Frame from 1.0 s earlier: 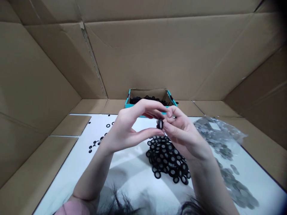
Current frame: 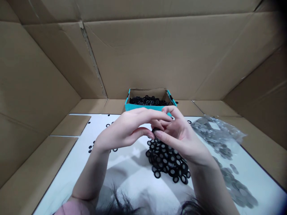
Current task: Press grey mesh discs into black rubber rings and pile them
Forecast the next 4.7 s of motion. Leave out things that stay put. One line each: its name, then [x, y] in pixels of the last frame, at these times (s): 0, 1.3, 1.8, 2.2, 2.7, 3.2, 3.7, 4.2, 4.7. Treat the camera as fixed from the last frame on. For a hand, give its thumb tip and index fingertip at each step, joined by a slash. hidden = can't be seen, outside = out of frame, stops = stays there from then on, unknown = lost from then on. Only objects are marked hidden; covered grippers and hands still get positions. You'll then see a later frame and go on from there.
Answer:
black rubber ring: hidden [123, 121] [123, 121] [120, 118] [123, 117] [161, 121] [164, 118] [160, 119] [160, 118]
grey mesh disc: hidden hidden hidden [204, 153] [211, 149] [175, 126] [164, 117] [161, 117] [161, 117]
left hand: [155, 131]/[172, 123] [124, 123]/[122, 121] [124, 122]/[123, 119] [124, 121]/[122, 118] [126, 117]/[125, 116] [161, 128]/[160, 116] [164, 126]/[165, 112] [162, 118]/[164, 109] [160, 117]/[166, 109]
right hand: [154, 129]/[161, 118] [184, 138]/[183, 136] [205, 151]/[202, 149] [205, 154]/[204, 152] [212, 150]/[211, 148] [180, 125]/[185, 122] [168, 117]/[174, 116] [165, 117]/[169, 114] [162, 120]/[167, 113]

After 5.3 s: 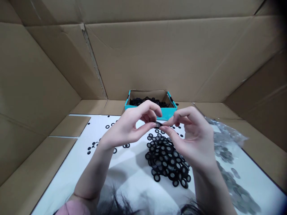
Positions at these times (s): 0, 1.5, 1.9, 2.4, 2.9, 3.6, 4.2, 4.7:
right hand: [164, 125]/[173, 126] [163, 122]/[171, 117] [163, 123]/[174, 123] [163, 125]/[171, 122] [160, 125]/[167, 121] [160, 126]/[169, 121] stops

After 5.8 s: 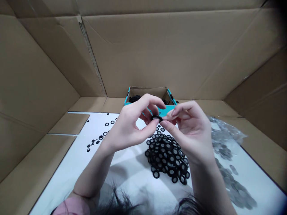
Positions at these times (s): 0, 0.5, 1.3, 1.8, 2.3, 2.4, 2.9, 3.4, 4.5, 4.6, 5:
black rubber ring: [157, 118] [159, 117] [163, 124] [163, 124] [161, 127] [162, 130] hidden hidden hidden hidden hidden
grey mesh disc: [157, 119] [159, 118] [163, 124] [163, 125] [161, 127] [162, 130] hidden hidden hidden hidden hidden
left hand: [156, 121]/[164, 111] [160, 122]/[167, 109] [168, 134]/[185, 111] [165, 134]/[179, 114] [155, 125]/[178, 114] [153, 125]/[169, 104] [127, 129]/[127, 125] [124, 128]/[123, 125] [126, 130]/[126, 127] stops
right hand: [160, 119]/[174, 117] [163, 120]/[175, 116] [163, 123]/[170, 112] [159, 123]/[171, 111] [158, 126]/[165, 112] [161, 128]/[166, 113] [169, 144]/[168, 143] [199, 148]/[196, 150] [216, 152]/[217, 153] [212, 147]/[213, 147] [205, 150]/[207, 151]

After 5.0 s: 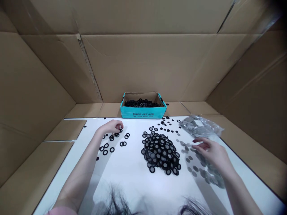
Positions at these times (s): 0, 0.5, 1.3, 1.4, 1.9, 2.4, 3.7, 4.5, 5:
black rubber ring: [121, 130] [130, 125] [150, 114] [151, 114] [155, 114] [153, 113] [152, 116] [150, 116] [152, 114]
grey mesh disc: hidden [187, 136] [151, 116] [152, 115] [155, 115] [154, 114] [152, 117] [150, 117] [152, 114]
left hand: [123, 131]/[123, 129] [131, 126]/[130, 125] [152, 119]/[152, 111] [152, 119]/[153, 112] [155, 116]/[156, 108] [155, 115]/[157, 107] [149, 116]/[154, 112] [149, 118]/[154, 112] [153, 115]/[156, 110]
right hand: [192, 143]/[193, 145] [187, 135]/[188, 137] [153, 115]/[160, 109] [154, 115]/[160, 109] [155, 116]/[162, 109] [154, 117]/[161, 109] [155, 119]/[165, 113] [155, 118]/[165, 114] [155, 116]/[165, 113]

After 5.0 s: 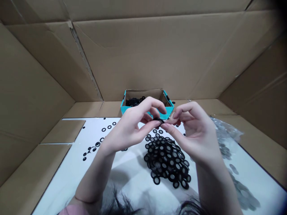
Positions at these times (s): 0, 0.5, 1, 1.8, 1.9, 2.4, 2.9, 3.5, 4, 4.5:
black rubber ring: [158, 121] [156, 123] [158, 126] [157, 124] [157, 123] [156, 124] [164, 125] [165, 130] [163, 132] [163, 136]
grey mesh disc: [158, 121] [156, 123] [158, 126] [157, 124] [157, 123] [156, 124] [165, 125] [165, 131] [163, 132] [163, 136]
left hand: [160, 122]/[164, 117] [157, 125]/[164, 117] [155, 128]/[165, 127] [154, 126]/[164, 124] [155, 125]/[163, 118] [155, 126]/[164, 122] [169, 137]/[178, 113] [166, 133]/[193, 118] [155, 129]/[191, 126] [152, 132]/[170, 114]
right hand: [162, 123]/[176, 121] [160, 125]/[174, 121] [164, 126]/[187, 125] [162, 125]/[183, 124] [161, 126]/[178, 125] [163, 127]/[180, 126] [167, 125]/[178, 117] [165, 130]/[173, 118] [161, 130]/[174, 117] [162, 136]/[164, 128]

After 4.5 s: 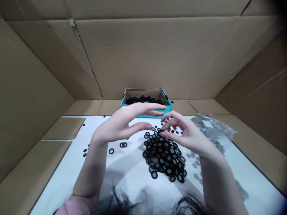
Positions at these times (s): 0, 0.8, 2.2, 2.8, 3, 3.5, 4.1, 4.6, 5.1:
black rubber ring: hidden hidden [120, 118] [155, 118] [153, 118] [156, 120] [156, 117] [159, 117] [159, 121]
grey mesh disc: hidden hidden [210, 155] [157, 121] [157, 120] [157, 120] [155, 119] [159, 117] [159, 121]
left hand: [151, 127]/[168, 110] [118, 127]/[116, 124] [123, 119]/[122, 117] [156, 120]/[157, 109] [156, 121]/[159, 109] [158, 120]/[164, 110] [155, 116]/[160, 107] [160, 114]/[160, 110] [158, 119]/[160, 114]
right hand: [160, 132]/[162, 125] [190, 140]/[188, 141] [209, 154]/[210, 156] [159, 122]/[165, 115] [159, 119]/[166, 114] [158, 121]/[162, 113] [160, 119]/[169, 109] [161, 120]/[170, 109] [164, 122]/[180, 114]

